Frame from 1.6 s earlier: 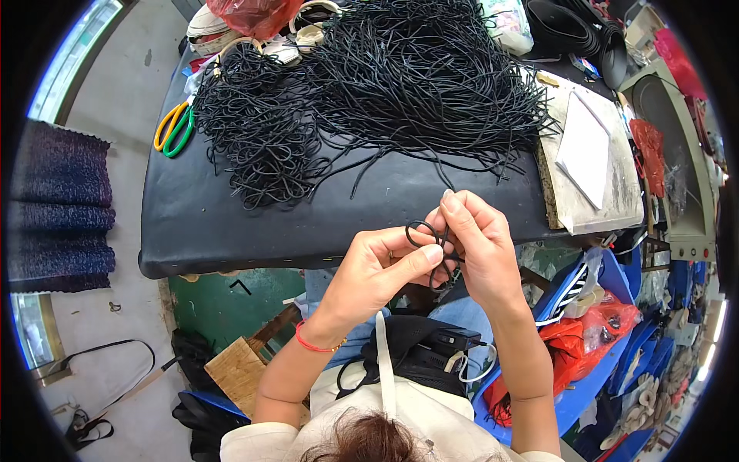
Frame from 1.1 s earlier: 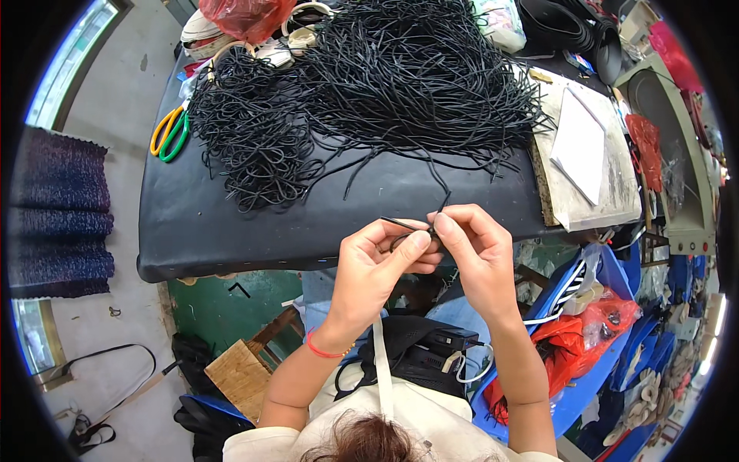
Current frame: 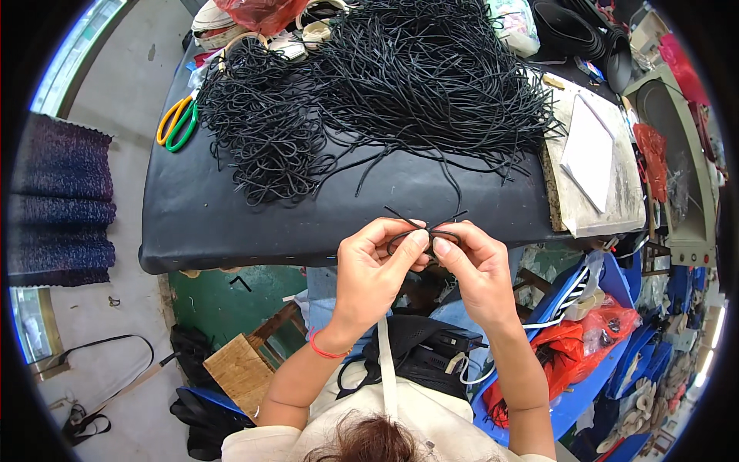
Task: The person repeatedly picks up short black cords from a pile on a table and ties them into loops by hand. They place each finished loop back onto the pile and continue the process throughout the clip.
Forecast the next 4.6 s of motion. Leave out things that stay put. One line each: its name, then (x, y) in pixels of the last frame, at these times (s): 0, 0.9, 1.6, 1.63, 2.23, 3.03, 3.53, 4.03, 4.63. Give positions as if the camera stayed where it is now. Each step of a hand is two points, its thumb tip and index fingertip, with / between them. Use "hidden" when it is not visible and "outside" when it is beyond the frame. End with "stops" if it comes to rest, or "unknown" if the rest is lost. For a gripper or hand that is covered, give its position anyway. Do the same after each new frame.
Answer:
short black cord: (446, 170) (428, 157) (414, 194) (411, 194) (412, 215) (423, 219) (430, 225) (429, 230) (444, 269)
left hand: (421, 236)/(424, 226) (384, 165)/(395, 127) (407, 205)/(421, 201) (405, 205)/(419, 200) (398, 211)/(409, 210) (413, 228)/(426, 211) (413, 232)/(418, 220) (423, 242)/(423, 227) (437, 277)/(437, 258)
right hand: (439, 244)/(431, 235) (452, 157)/(453, 147) (439, 211)/(442, 203) (435, 213)/(438, 206) (444, 228)/(442, 214) (437, 243)/(436, 232) (437, 246)/(427, 236) (431, 227)/(441, 228) (440, 228)/(439, 238)

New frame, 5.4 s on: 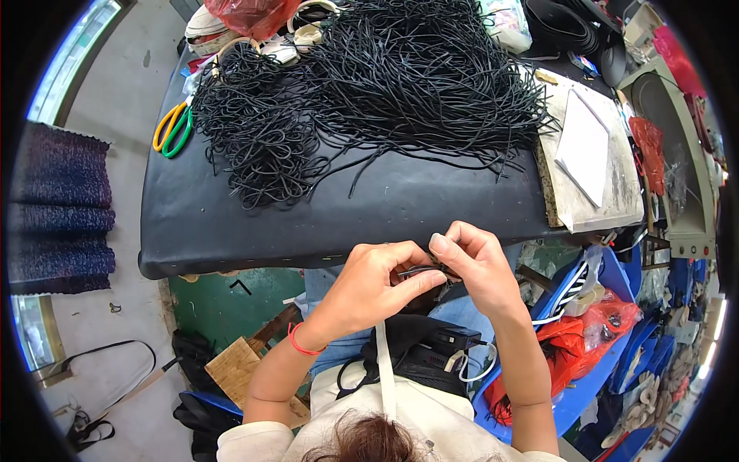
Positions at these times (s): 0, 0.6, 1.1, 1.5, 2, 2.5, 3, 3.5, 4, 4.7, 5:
short black cord: (436, 267) (445, 266) (432, 260) (434, 259) (434, 243) (430, 239) (445, 242) (447, 251) (423, 244) (422, 233) (422, 235)
left hand: (435, 277)/(429, 264) (437, 271)/(437, 258) (435, 272)/(422, 241) (437, 269)/(439, 266) (425, 252)/(431, 249) (428, 246)/(431, 251) (437, 254)/(441, 242) (440, 260)/(436, 251) (423, 250)/(428, 253) (349, 206)/(409, 224) (387, 218)/(415, 226)
right hand: (437, 236)/(442, 257) (445, 224)/(454, 250) (439, 244)/(441, 260) (443, 234)/(448, 257) (457, 227)/(451, 233) (441, 250)/(435, 248) (451, 229)/(444, 228) (448, 222)/(449, 228) (432, 249)/(440, 251) (482, 211)/(438, 228) (472, 215)/(435, 231)

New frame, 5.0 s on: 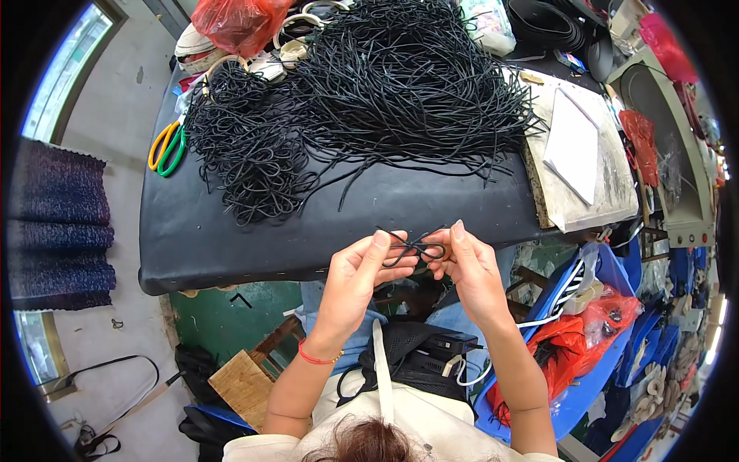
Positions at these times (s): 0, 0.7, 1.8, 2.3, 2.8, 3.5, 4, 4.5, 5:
short black cord: hidden (382, 159) (382, 215) (355, 233) (399, 237) (398, 237) (406, 238) (416, 268) (418, 263)
left hand: (376, 231)/(406, 236) (237, 152)/(223, 141) (372, 229)/(386, 221) (348, 219)/(364, 216) (392, 244)/(400, 249) (390, 246)/(396, 230) (400, 252)/(394, 243) (409, 277)/(404, 259) (413, 276)/(410, 259)
right hand: (460, 223)/(425, 241) (396, 165)/(401, 162) (407, 236)/(405, 220) (416, 247)/(411, 231) (420, 246)/(416, 229) (415, 266)/(406, 253) (407, 250)/(414, 250) (413, 240)/(415, 247) (429, 240)/(429, 250)

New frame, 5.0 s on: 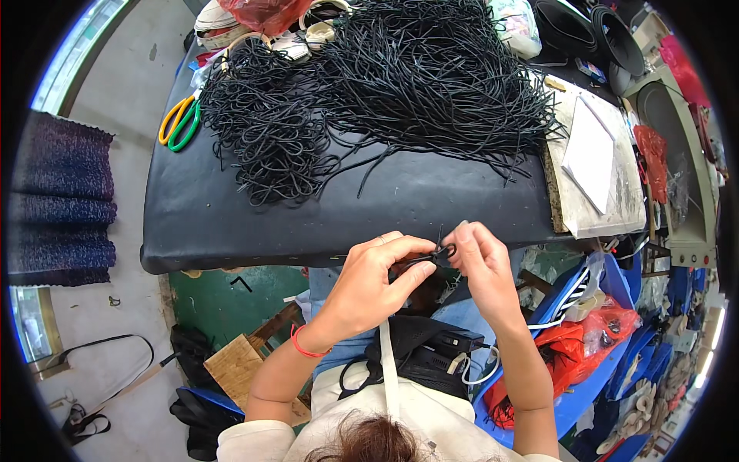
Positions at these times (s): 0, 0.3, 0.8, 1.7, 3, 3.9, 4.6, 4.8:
short black cord: (436, 255) (439, 270) (436, 264) (430, 242) (449, 253) (432, 243) (426, 234) (425, 236)
left hand: (431, 269)/(429, 251) (431, 278)/(430, 266) (435, 270)/(432, 271) (429, 248)/(431, 252) (443, 264)/(444, 253) (432, 243)/(437, 246) (408, 229)/(421, 225) (421, 244)/(421, 230)
right hand: (449, 233)/(448, 244) (437, 241)/(438, 248) (441, 237)/(452, 262) (441, 247)/(439, 245) (455, 238)/(454, 248) (442, 242)/(450, 253) (457, 224)/(437, 235) (436, 242)/(431, 240)

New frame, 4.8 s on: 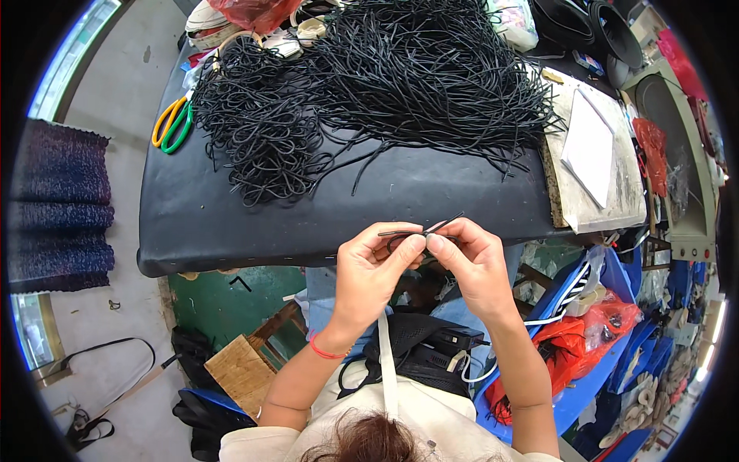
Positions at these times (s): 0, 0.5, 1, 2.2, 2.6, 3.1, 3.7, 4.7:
short black cord: hidden hidden (429, 197) (403, 206) (375, 215) (413, 215) (412, 221) (429, 259)
left hand: (419, 242)/(418, 227) (276, 143)/(263, 132) (395, 201)/(406, 184) (398, 216)/(412, 212) (368, 199)/(385, 202) (404, 226)/(413, 226) (405, 229)/(414, 213) (425, 268)/(420, 227)
right hand: (434, 240)/(429, 237) (436, 162)/(440, 155) (452, 203)/(455, 191) (427, 223)/(431, 215) (434, 239)/(431, 222) (443, 235)/(441, 219) (438, 248)/(430, 233) (436, 218)/(434, 227)

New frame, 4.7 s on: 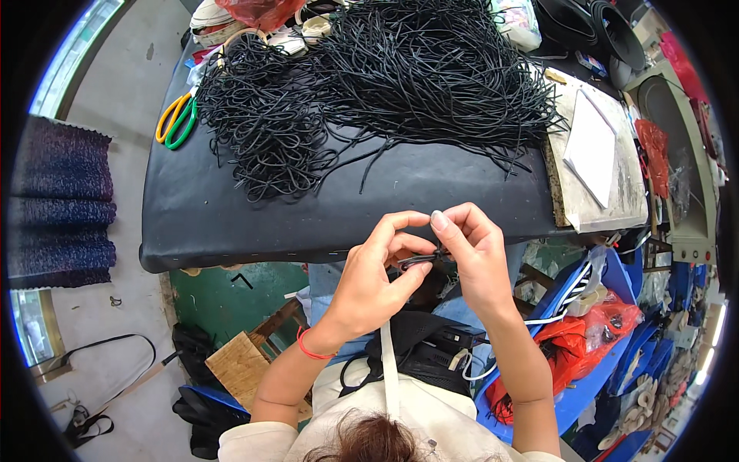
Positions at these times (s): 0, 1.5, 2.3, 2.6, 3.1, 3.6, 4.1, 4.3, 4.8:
short black cord: (432, 256) (443, 248) (429, 227) (422, 215) (444, 248) (426, 217) (437, 240) hidden hidden
left hand: (428, 265)/(423, 224) (432, 260)/(439, 254) (425, 228)/(430, 241) (419, 216)/(432, 208) (437, 243)/(448, 249) (413, 221)/(422, 213) (427, 247)/(431, 236) (319, 162)/(318, 154) (382, 199)/(381, 174)
right hand: (439, 216)/(437, 224) (452, 215)/(450, 233) (442, 243)/(433, 234) (443, 240)/(435, 235) (460, 215)/(439, 230) (473, 211)/(448, 207) (439, 216)/(439, 216) (420, 167)/(420, 161) (420, 180)/(422, 171)

